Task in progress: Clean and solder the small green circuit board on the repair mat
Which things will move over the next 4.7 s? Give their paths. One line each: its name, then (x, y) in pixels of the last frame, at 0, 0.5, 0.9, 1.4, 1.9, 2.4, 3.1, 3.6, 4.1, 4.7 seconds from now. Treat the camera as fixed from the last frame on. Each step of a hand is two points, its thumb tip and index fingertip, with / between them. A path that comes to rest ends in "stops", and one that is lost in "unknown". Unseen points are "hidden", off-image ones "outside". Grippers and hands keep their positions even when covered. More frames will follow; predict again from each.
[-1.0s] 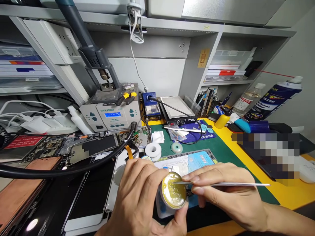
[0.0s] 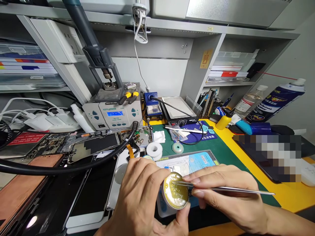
round tin of yellow flux: (176, 191) (176, 191) (177, 190) (177, 189) (174, 185) (170, 182) (184, 156) (216, 149) stops
metal tweezers: (224, 189) (223, 188) (222, 186) (213, 174) (222, 166) (226, 167) (270, 116) (270, 111) (274, 127) outside
left hand: (175, 193)/(173, 177) (177, 194)/(174, 177) (178, 195)/(174, 177) (179, 195)/(172, 180) (175, 190)/(171, 172) (169, 185)/(167, 168) (199, 167)/(195, 151) (229, 156)/(223, 146) (219, 159)/(204, 153) outside
right hand: (195, 194)/(189, 186) (196, 194)/(191, 188) (195, 193)/(194, 187) (198, 180)/(195, 176) (209, 171)/(207, 165) (208, 171)/(206, 166) (253, 110)/(246, 113) (260, 104)/(250, 105) (252, 120)/(242, 122) (243, 224)/(211, 189)

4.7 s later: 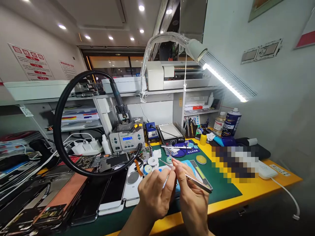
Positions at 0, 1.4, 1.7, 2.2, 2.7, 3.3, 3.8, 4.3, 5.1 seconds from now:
metal tweezers: (186, 176) (131, 138) (133, 140) (149, 148) (158, 166) (161, 169) (162, 170) stops
grey soldering iron: (165, 132) (161, 130) (162, 120) (192, 133) (198, 151) (207, 161) (205, 162) (207, 164) (207, 165)
left hand: (178, 181)/(175, 172) (136, 142)/(135, 140) (138, 143)/(138, 142) (155, 154)/(154, 156) (162, 172)/(163, 169) (165, 171)/(167, 173) (166, 172)/(170, 173) stops
right hand: (178, 167)/(172, 162) (147, 127)/(148, 125) (156, 119)/(157, 119) (191, 129)/(189, 132) (187, 146)/(187, 152) (187, 156)/(191, 159) (185, 159)/(187, 161) (185, 161)/(188, 164) (184, 162)/(187, 165)

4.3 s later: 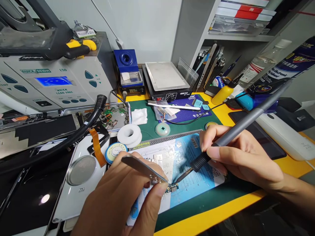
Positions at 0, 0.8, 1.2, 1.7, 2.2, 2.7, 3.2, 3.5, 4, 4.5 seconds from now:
metal tweezers: (147, 171) (148, 172) (147, 172) (149, 172) (150, 172) (154, 172) (157, 171) (159, 171) (161, 170) (162, 171)
grey soldering iron: (225, 139) (225, 141) (225, 142) (230, 147) (230, 147) (230, 147) (231, 148) stops
left hand: (157, 177)/(167, 183) (153, 175)/(168, 183) (153, 175)/(167, 181) (154, 172)/(168, 183) (152, 182)/(164, 184) (155, 180)/(160, 190) (158, 179)/(161, 194) (157, 179)/(161, 195) (157, 178)/(160, 194) (159, 180)/(164, 192)
right hand: (203, 150)/(208, 154) (201, 154)/(206, 157) (201, 152)/(205, 156) (204, 158)/(210, 163) (204, 156)/(212, 166) (204, 158)/(212, 167) (204, 157)/(213, 168) (203, 158)/(212, 167) stops

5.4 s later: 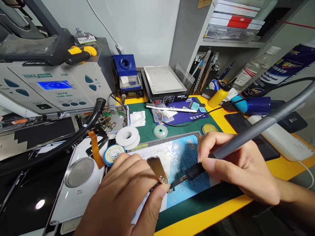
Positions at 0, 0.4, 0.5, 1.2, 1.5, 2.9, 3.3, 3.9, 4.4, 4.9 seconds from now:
metal tweezers: (159, 172) (162, 172) (162, 172) (159, 168) (155, 169) (159, 167) (159, 166) (150, 170) (150, 169) (153, 168)
grey soldering iron: (224, 150) (225, 151) (224, 151) (226, 151) (226, 151) (229, 152) (227, 152) (231, 151) (232, 153) (231, 154)
left hand: (158, 179)/(163, 188) (157, 179)/(165, 186) (158, 179)/(168, 185) (176, 187)/(169, 183) (156, 181)/(165, 184) (158, 182)/(168, 188) (156, 182)/(165, 186) (159, 182)/(163, 183) (159, 183)/(163, 183) (160, 180)/(168, 185)
right hand: (198, 160)/(207, 168) (200, 159)/(208, 168) (200, 159)/(207, 168) (201, 160)/(209, 167) (201, 160)/(210, 166) (202, 161)/(211, 167) (202, 160)/(210, 166) (203, 163)/(211, 168) stops

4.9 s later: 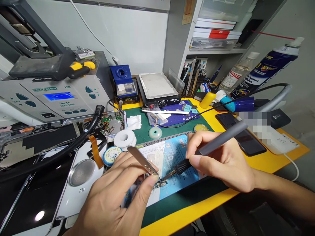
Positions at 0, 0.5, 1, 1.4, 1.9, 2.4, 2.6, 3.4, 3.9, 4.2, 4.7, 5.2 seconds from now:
metal tweezers: (145, 163) (145, 164) (146, 164) (143, 165) (144, 158) (142, 155) (142, 154) (143, 158) (144, 158) stops
grey soldering iron: (209, 147) (208, 147) (207, 147) (209, 149) (214, 152) (213, 160) (214, 161) (218, 160) (218, 158) (219, 158) stops
left hand: (151, 174)/(157, 177) (151, 174)/(157, 176) (151, 176)/(158, 178) (151, 174)/(156, 180) (150, 177)/(155, 177) (153, 178)/(153, 181) (153, 178)/(152, 181) (155, 180)/(155, 179) (155, 178)/(156, 180) stops
right hand: (187, 157)/(192, 163) (187, 156)/(192, 161) (188, 158)/(193, 162) (189, 159)/(193, 163) (191, 163)/(190, 166) (189, 168)/(190, 168) (189, 166)/(192, 170) (191, 167)/(193, 171) stops

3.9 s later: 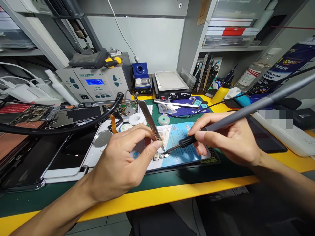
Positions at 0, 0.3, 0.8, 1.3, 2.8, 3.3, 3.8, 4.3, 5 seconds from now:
metal tweezers: (152, 125) (151, 124) (152, 124) (152, 126) (149, 126) (141, 121) (143, 119) stops
grey soldering iron: (217, 125) (217, 125) (218, 126) (219, 126) (221, 125) (225, 117) (225, 119) (217, 114) (218, 111)
left hand: (159, 141)/(159, 143) (159, 141)/(159, 146) (159, 142)/(160, 144) (159, 142)/(160, 144) (158, 143)/(162, 142) (151, 136)/(156, 131) (154, 132)/(155, 132) (155, 129)/(152, 134) (154, 128)/(153, 132)
right hand: (191, 134)/(192, 137) (192, 134)/(193, 137) (193, 135)/(194, 138) (193, 134)/(193, 137) (196, 132)/(196, 136) (199, 124)/(200, 128) (199, 127)/(200, 131) (196, 123)/(196, 125) (196, 120)/(195, 125)

